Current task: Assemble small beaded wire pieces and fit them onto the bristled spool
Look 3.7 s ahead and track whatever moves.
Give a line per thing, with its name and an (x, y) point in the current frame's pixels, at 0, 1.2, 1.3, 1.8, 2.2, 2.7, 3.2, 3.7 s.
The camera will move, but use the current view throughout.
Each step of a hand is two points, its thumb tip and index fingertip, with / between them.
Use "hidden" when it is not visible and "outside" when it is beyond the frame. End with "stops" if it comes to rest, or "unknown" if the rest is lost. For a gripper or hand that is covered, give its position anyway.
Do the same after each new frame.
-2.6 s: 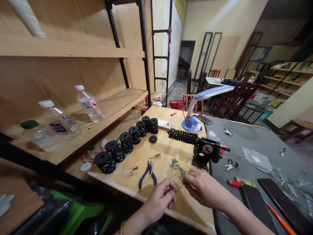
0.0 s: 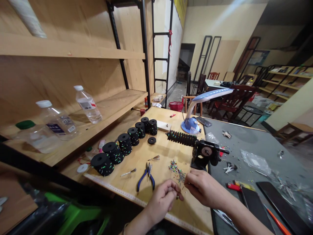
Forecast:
thin beaded wire piece: (182, 189) (181, 184) (181, 185) (181, 184) (182, 184) (181, 183) (183, 182) (184, 182)
left hand: (179, 189)/(179, 193) (181, 185)/(178, 193) (180, 186)/(179, 191) (178, 186)/(179, 190) (181, 184)/(180, 188) (180, 183)/(179, 189) (182, 184)/(180, 184) (183, 183)/(181, 185)

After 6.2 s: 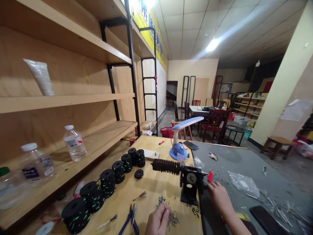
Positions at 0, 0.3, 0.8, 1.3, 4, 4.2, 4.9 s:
black winder crank handle: (207, 187) (210, 200) (211, 202) (211, 201) hidden (214, 202) (215, 196)
thin beaded wire piece: (165, 205) (173, 183) (175, 182) (174, 198) (175, 196) (175, 196) (174, 189)
left hand: (171, 203)/(170, 213) (174, 183)/(174, 191) (176, 181)/(177, 185) (175, 194)/(175, 203) (173, 193)/(176, 203) (175, 194)/(177, 205) (174, 187)/(176, 197)
right hand: (211, 188)/(206, 187) (214, 202)/(209, 198) (215, 206)/(210, 200) (215, 205)/(210, 200) unknown

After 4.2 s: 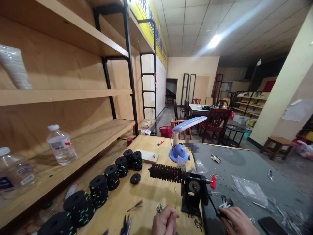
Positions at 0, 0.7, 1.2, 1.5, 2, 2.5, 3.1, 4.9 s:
black winder crank handle: (220, 213) (221, 208) (217, 190) (216, 184) (213, 180) (210, 180) (207, 194) (207, 194)
thin beaded wire piece: (177, 210) (175, 201) (176, 184) (177, 183) (177, 183) (176, 180) (176, 180) hidden
left hand: (176, 209)/(178, 220) (175, 199)/(176, 210) (175, 184)/(177, 192) (176, 182)/(178, 190) (177, 182)/(179, 189) (176, 179)/(177, 187) (175, 180)/(177, 188) (173, 165)/(175, 170)
right hand: (220, 216)/(217, 210) (221, 210)/(219, 204) (218, 190)/(216, 187) (217, 184)/(213, 182) (216, 181)/(210, 179) (212, 182)/(208, 180) (204, 176)/(203, 172) (182, 216)/(180, 222)

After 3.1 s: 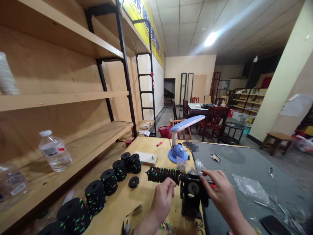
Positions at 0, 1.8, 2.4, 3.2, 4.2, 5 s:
thin beaded wire piece: (175, 182) hidden hidden hidden hidden (175, 165)
left hand: (174, 182)/(176, 191) (171, 167)/(173, 172) (172, 166)/(173, 172) (173, 166)/(174, 171) (174, 164)/(174, 168) (174, 163)/(175, 167)
right hand: (203, 177)/(202, 173) (182, 220)/(180, 227) (181, 219)/(177, 221) (169, 234)/outside (179, 203)/(179, 209) (176, 167)/(176, 170)

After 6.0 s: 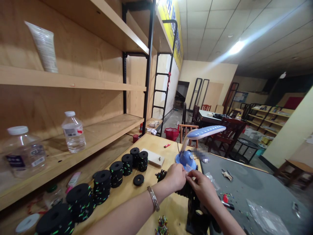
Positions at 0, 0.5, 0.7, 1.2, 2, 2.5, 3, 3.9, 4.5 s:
left hand: (186, 172)/(186, 175) (187, 172)/(186, 176) (187, 172)/(186, 176) (186, 177)/(187, 181) (181, 177)/(184, 181) (181, 177)/(184, 182) (180, 177)/(184, 182) (174, 195)/(175, 203) (169, 206)/(169, 208)
right hand: (187, 177)/(186, 180) (187, 179)/(188, 182) (189, 175)/(187, 179) (189, 177)/(187, 176) (184, 177)/(184, 179) (184, 177)/(185, 179) (184, 178)/(185, 179) (188, 182)/(184, 177) (189, 197)/(188, 181)

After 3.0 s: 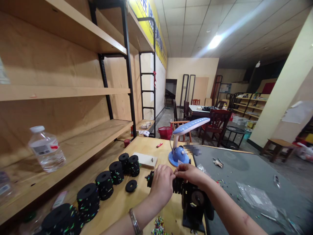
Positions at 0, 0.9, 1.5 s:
left hand: (170, 175)/(174, 179) (161, 194)/(163, 202) (158, 207)/(160, 209)
right hand: (174, 175)/(175, 175) (179, 177)/(175, 174) (180, 193)/(177, 177)

